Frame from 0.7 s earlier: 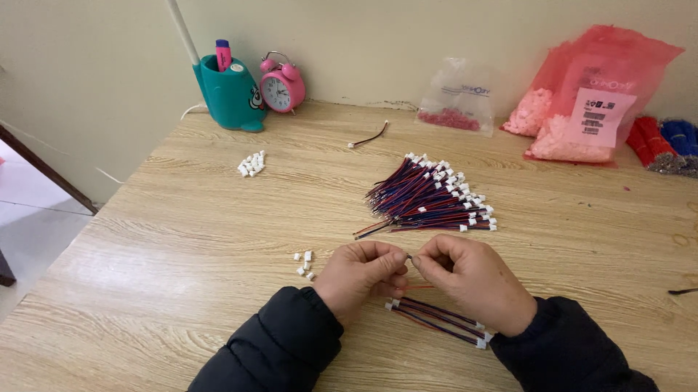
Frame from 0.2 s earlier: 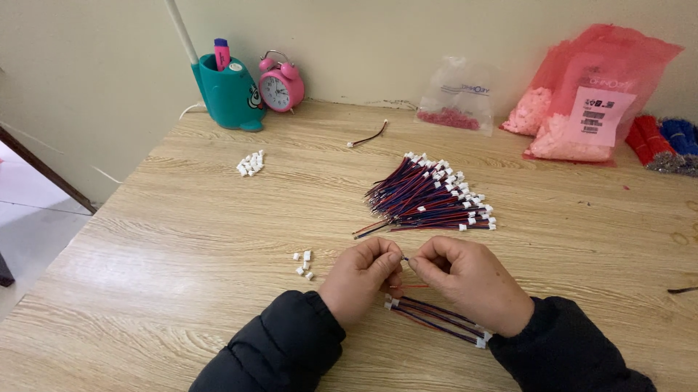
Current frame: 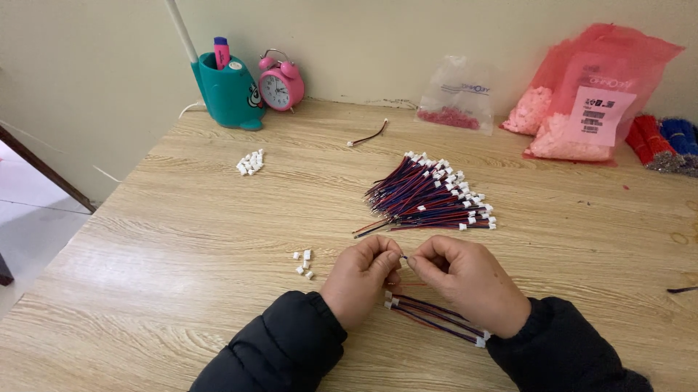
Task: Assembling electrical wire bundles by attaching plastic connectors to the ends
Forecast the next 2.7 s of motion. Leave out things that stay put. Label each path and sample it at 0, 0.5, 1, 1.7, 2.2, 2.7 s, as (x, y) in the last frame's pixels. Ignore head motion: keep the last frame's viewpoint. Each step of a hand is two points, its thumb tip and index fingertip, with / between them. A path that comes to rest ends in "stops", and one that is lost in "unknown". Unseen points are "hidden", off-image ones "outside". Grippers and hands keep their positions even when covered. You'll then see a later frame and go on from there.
left hand: (397, 253)/(398, 258) (396, 246)/(396, 256) (399, 249)/(397, 257) (397, 248)/(397, 256) (391, 245)/(392, 245) (392, 244)/(396, 246)

